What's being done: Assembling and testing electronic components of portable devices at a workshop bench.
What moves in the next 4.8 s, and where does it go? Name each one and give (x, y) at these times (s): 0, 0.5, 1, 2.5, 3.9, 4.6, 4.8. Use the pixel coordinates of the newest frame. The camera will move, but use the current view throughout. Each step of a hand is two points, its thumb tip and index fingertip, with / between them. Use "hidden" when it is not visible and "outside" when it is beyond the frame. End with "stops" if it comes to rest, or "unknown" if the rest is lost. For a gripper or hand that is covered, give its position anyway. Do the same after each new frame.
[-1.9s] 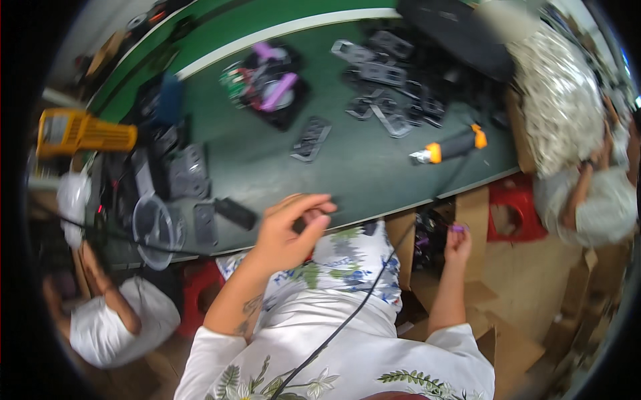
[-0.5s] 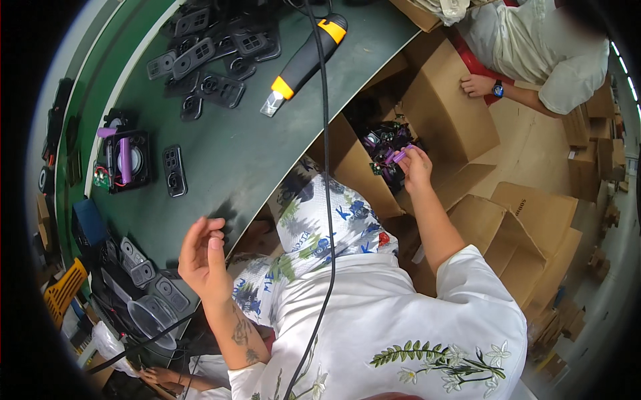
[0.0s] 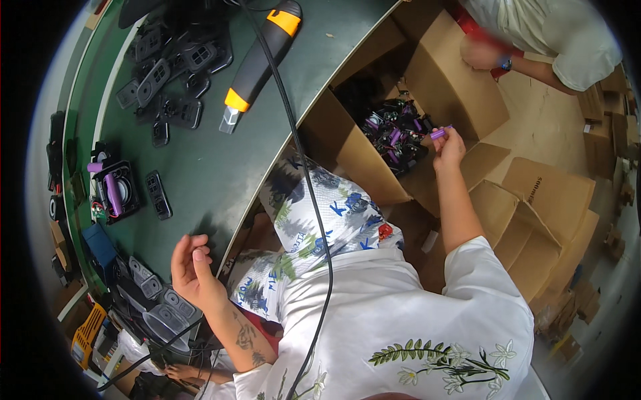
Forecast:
purple battery wired to green circuit board: (439, 134) (446, 141) (432, 147) (410, 141) (172, 208) stops
right hand: (446, 128)/(446, 127) (454, 136)/(454, 134) (441, 140)/(440, 139) (415, 139)/(424, 126) (343, 96)/(348, 67) (342, 130)/(345, 116) (353, 136)/(343, 121)

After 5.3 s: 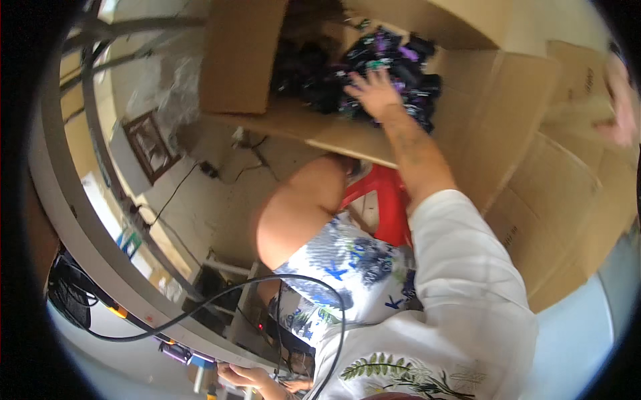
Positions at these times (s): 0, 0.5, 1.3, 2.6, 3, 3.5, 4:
black speaker assembly with battery and circuit board: (174, 352) (174, 352) (174, 352) (174, 352) (162, 333) (166, 378) (184, 382)
open cardboard box of electronic assemblies: (361, 70) (362, 70) (365, 66) (320, 370) stops
left hand: (230, 367)/(229, 364) (194, 333)/(192, 329) (206, 345)/(207, 342) (268, 374)/(261, 374) (264, 381)/(257, 380) (197, 373)/(186, 362) (184, 381)/(168, 368)
right hand: (362, 95)/(348, 86) (334, 145)/(344, 136) (378, 138)/(376, 135) (177, 388)/(156, 383) (182, 329)/(136, 318) (182, 372)/(134, 359) (199, 379)/(154, 358)

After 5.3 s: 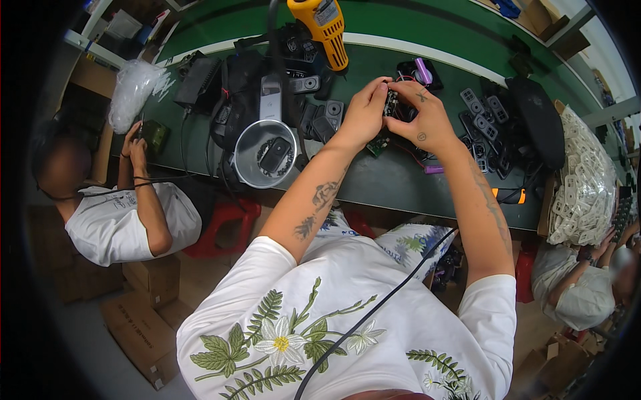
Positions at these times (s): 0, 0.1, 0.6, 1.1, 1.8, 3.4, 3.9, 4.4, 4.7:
black speaker assembly with battery and circuit board: (403, 112) (403, 112) (403, 114) (403, 112) (412, 113) (417, 126) stops
left hand: (385, 85)/(392, 80) (383, 84)/(391, 82) (387, 86)/(390, 81) (387, 83)/(392, 81) (375, 89)/(370, 74) (395, 61)/(404, 64) (402, 59)/(411, 62) (388, 66)/(384, 55) (384, 83)/(381, 67)
right hand: (390, 120)/(390, 84) (389, 119)/(391, 84) (389, 122)/(394, 88) (386, 117)/(394, 85) (418, 103)/(427, 79) (398, 97)/(404, 62) (397, 91)/(408, 60) (433, 73)/(442, 59) (446, 72)/(449, 62)

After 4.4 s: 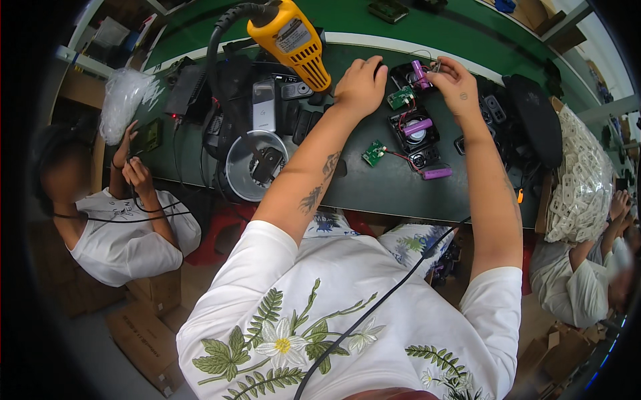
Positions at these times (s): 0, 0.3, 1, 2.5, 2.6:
black speaker assembly with battery and circuit board: (413, 78) (418, 78) (433, 81) stops
left hand: (382, 67)/(377, 56) (378, 85)/(374, 69) (388, 139)/(393, 118) (383, 227)/(393, 228) (386, 227)/(396, 229)
right hand: (429, 74)/(437, 59) (442, 72)/(444, 61) (467, 113)/(476, 89) (470, 292)/(478, 291) (448, 299)/(462, 297)

